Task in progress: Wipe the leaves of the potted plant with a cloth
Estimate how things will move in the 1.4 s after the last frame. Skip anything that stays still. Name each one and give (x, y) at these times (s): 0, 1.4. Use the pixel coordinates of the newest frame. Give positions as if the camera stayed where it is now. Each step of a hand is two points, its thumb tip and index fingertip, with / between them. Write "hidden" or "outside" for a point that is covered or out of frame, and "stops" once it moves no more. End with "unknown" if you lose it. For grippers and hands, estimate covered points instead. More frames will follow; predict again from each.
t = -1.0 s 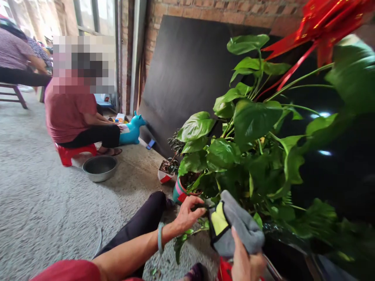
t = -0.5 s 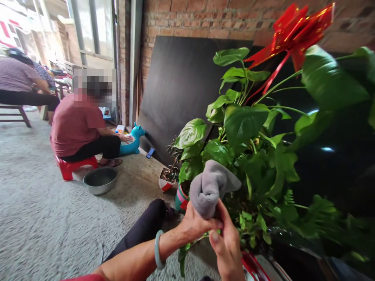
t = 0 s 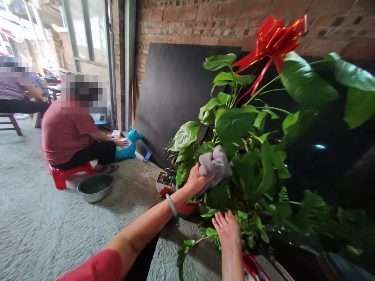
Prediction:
gray and yellow cloth: (214, 166) (220, 204)
left hand: (214, 177)/(209, 167) (221, 206)/(218, 197)
right hand: (228, 210)/(225, 210) (219, 204)/(213, 198)

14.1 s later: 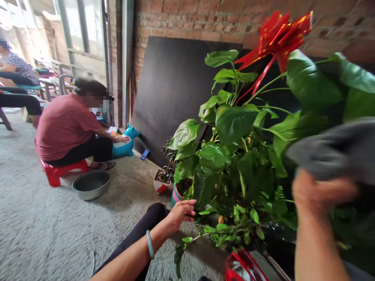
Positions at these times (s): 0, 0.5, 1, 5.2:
left hand: (194, 208)/(196, 202) (195, 209)/(197, 204) (194, 211)/(198, 204) (174, 165)/(179, 157)

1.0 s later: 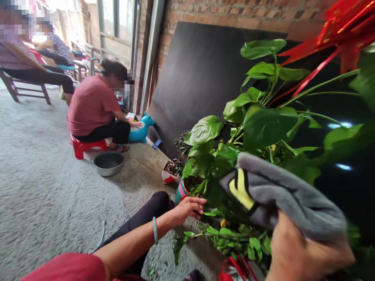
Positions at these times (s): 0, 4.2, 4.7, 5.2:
gray and yellow cloth: hidden (204, 154) (216, 150) (272, 173)
left hand: (203, 210)/(206, 204) (189, 161)/(195, 153) (203, 161)/(209, 151) (255, 179)/(263, 166)

